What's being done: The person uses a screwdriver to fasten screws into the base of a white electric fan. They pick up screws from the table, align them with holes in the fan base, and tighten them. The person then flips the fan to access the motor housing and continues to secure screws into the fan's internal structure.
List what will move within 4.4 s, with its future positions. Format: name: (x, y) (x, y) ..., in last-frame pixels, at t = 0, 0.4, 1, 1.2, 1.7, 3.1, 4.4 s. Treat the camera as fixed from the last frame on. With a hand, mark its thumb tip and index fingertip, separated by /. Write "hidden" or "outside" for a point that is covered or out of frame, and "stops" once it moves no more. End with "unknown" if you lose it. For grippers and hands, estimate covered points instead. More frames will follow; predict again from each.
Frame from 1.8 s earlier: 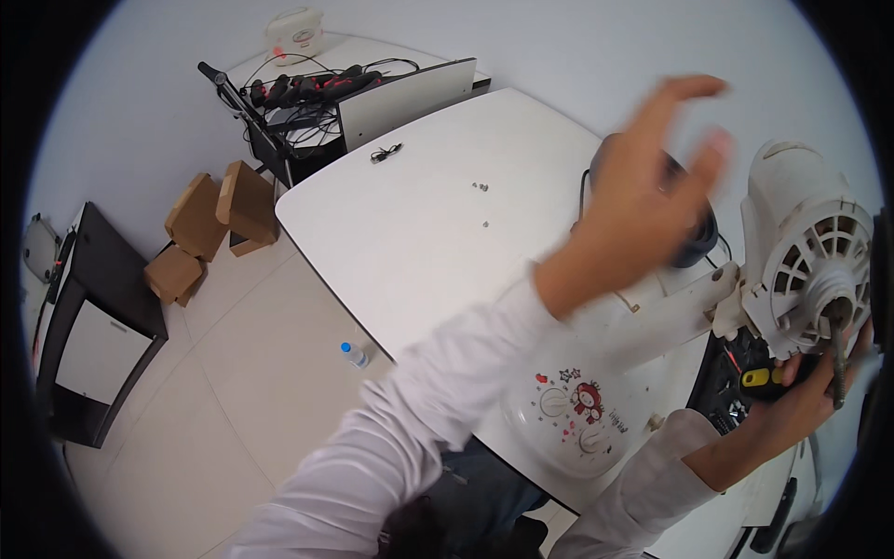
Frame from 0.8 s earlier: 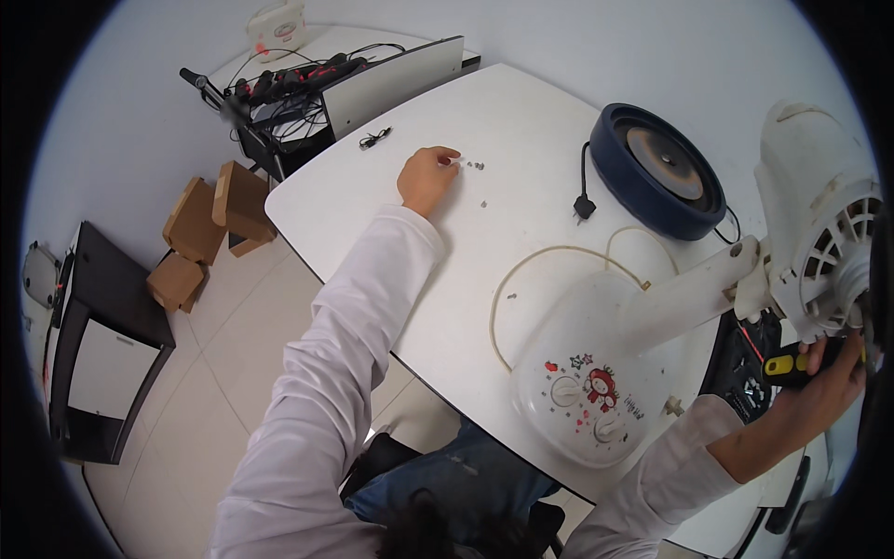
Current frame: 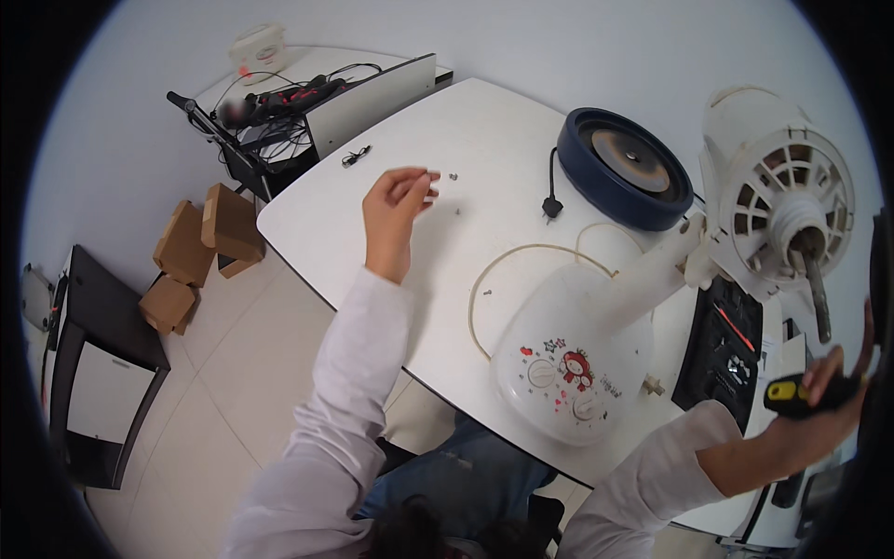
black and yellow screwdriver: (807, 393) (696, 524) (590, 505) (589, 504) (574, 505) outside (800, 490)
small metal screw: (430, 175) (494, 403) (503, 444) (504, 446) (488, 438) (713, 301) (792, 209)
left hand: (429, 179)/(428, 174) (487, 410)/(489, 393) (498, 460)/(497, 439) (497, 462)/(496, 442) (490, 459)/(496, 440) outside/(736, 497) (761, 276)/(783, 128)

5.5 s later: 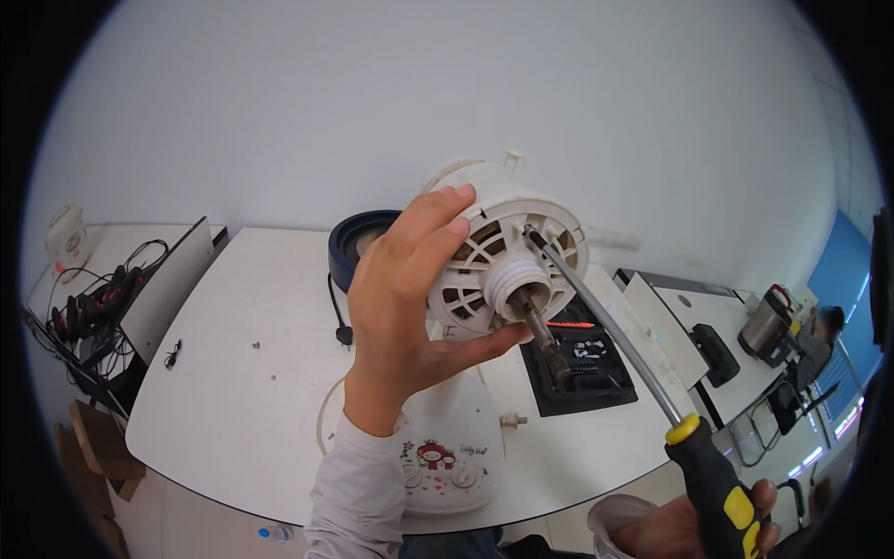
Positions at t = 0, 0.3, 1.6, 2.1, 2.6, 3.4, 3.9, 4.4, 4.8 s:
black and yellow screwdriver: (675, 416) (677, 415) (699, 372) (699, 372) (692, 386) (689, 391) (686, 390) (687, 383) (647, 396)
white electric fan: (471, 317) (468, 319) (466, 266) stops
left hand: (523, 319)/(468, 220) (526, 313)/(472, 226) (516, 327)/(531, 313) (530, 324)/(548, 315) (536, 328)/(553, 318) (539, 327)/(551, 314) (534, 325)/(552, 315) (533, 328)/(550, 315) (533, 322)/(544, 309)

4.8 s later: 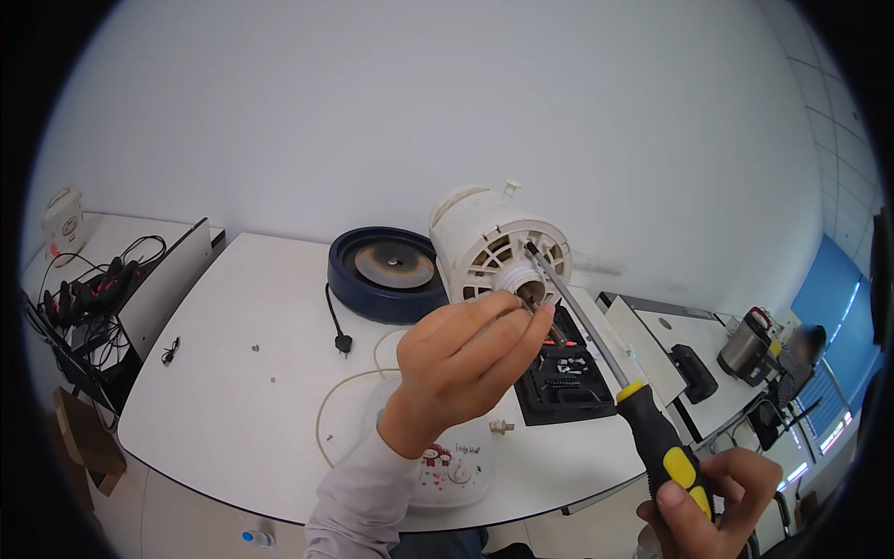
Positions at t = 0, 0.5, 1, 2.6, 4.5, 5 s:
black and yellow screwdriver: (626, 384) (655, 376) (650, 379) (637, 380) (639, 400) (636, 410)
white electric fan: (471, 286) (475, 290) (479, 290) (480, 293) (465, 341) (465, 341)
left hand: (531, 327)/(541, 315) (539, 333)/(549, 322) (538, 338)/(549, 323) (537, 336)/(547, 322) (251, 351)/(248, 347) (253, 351)/(251, 348)
right hand: (636, 502)/(705, 458) (691, 510)/(744, 488) (673, 523)/(739, 507) (640, 553)/(739, 491) outside/(727, 521) outside/(730, 507)

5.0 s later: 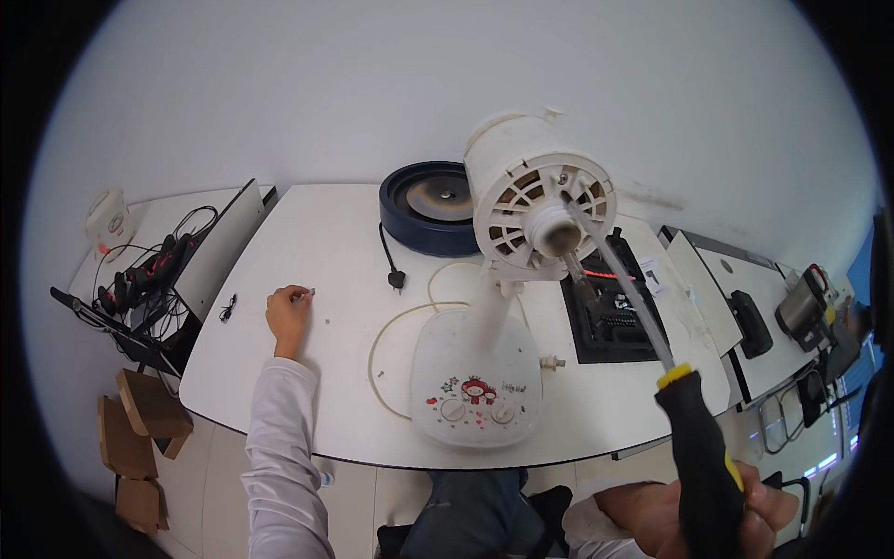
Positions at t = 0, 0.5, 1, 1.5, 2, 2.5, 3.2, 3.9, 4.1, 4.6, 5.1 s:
black and yellow screwdriver: (670, 368) (759, 426) (694, 449) (683, 452) (672, 452) (656, 445) (723, 392) (710, 369) (700, 370) (692, 365) (649, 383)
small metal screw: (309, 291) (310, 289) (523, 422) (559, 431) (558, 431) (539, 430) (590, 263) (579, 233) (568, 224) (566, 211) (566, 217)
left hand: (308, 296)/(305, 294) (308, 293)/(310, 286) (511, 420)/(514, 395) (539, 429)/(545, 408) (545, 434)/(551, 414) (530, 435)/(536, 412) (515, 333)/(494, 301) (511, 280)/(506, 142) (526, 282)/(507, 139) (529, 283)/(510, 140) (530, 284)/(499, 145)
right hand: outside/(745, 510) (772, 540)/(811, 492) (769, 494)/(780, 450) (760, 487)/(766, 447) (752, 471)/(754, 439) (736, 463)/(744, 418) (755, 458)/(780, 434) (747, 452)/(770, 417) (740, 455)/(766, 424) (728, 461)/(763, 443) (650, 542)/(712, 483)

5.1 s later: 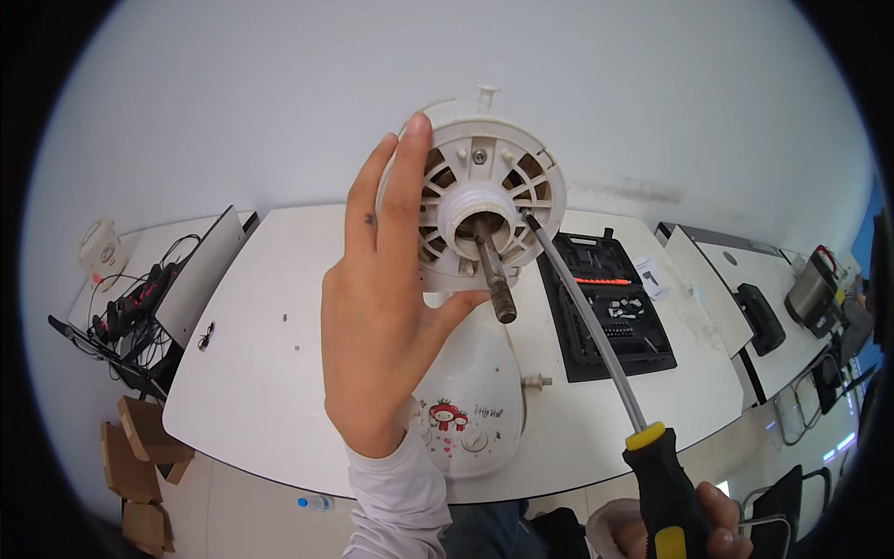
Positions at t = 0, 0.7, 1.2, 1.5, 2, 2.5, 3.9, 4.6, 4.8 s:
black and yellow screwdriver: (640, 426) (669, 399) (671, 377) (693, 362) (691, 354) (686, 355) (656, 339) (693, 349) (706, 339)
white electric fan: (454, 279) (469, 273) (473, 269) (475, 271) (475, 269) (487, 269) (493, 266) (503, 259) (504, 261)
small metal screw: (527, 215) (546, 204) (545, 201) (550, 202) (547, 201) (554, 200) (551, 186) (571, 198) (573, 197)
left hand: (489, 302)/(417, 132) (491, 287)/(447, 126) (486, 287)/(447, 135) (485, 284)/(449, 134) (488, 280)/(454, 127) (488, 283)/(457, 133) (506, 283)/(489, 161) (561, 298)/(575, 263) (565, 302)/(577, 259)
right hand: outside (665, 548)/(704, 546) (678, 535)/(736, 522) (723, 518)/(775, 452) (727, 508)/(775, 444) (714, 488)/(759, 443) (690, 484)/(731, 447) (728, 501)/(791, 450) (753, 478)/(799, 420)

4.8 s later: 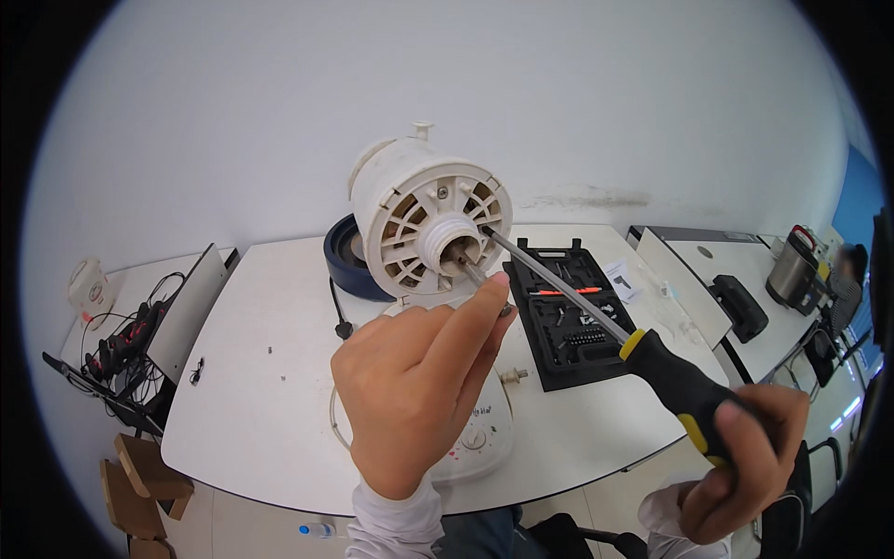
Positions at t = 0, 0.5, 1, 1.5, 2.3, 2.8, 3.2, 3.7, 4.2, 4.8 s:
black and yellow screwdriver: (626, 338) (616, 349) (623, 341) (615, 356) (605, 364) (611, 352) (593, 373) (593, 357) (620, 367) (623, 395)
white electric fan: (430, 289) (424, 292) (424, 294) (430, 294) (433, 295) (427, 296) (434, 295) (411, 299) (443, 292) (421, 293)
left hand: (491, 319)/(492, 282) (494, 323)/(496, 282) (495, 323)/(496, 280) (493, 318)/(503, 285) (494, 316)/(506, 281) (496, 323)/(496, 284) (496, 315)/(507, 279) (483, 319)/(492, 286) (492, 319)/(499, 285) (465, 327)/(468, 293)
right hand: (702, 464)/(740, 404) (668, 477)/(722, 448) (697, 472)/(744, 411) (673, 488)/(711, 477) (633, 491)/(680, 463) (684, 486)/(738, 417) (619, 508)/(674, 431) (634, 491)/(732, 455) (630, 530)/(730, 475) (673, 542)/(771, 495)

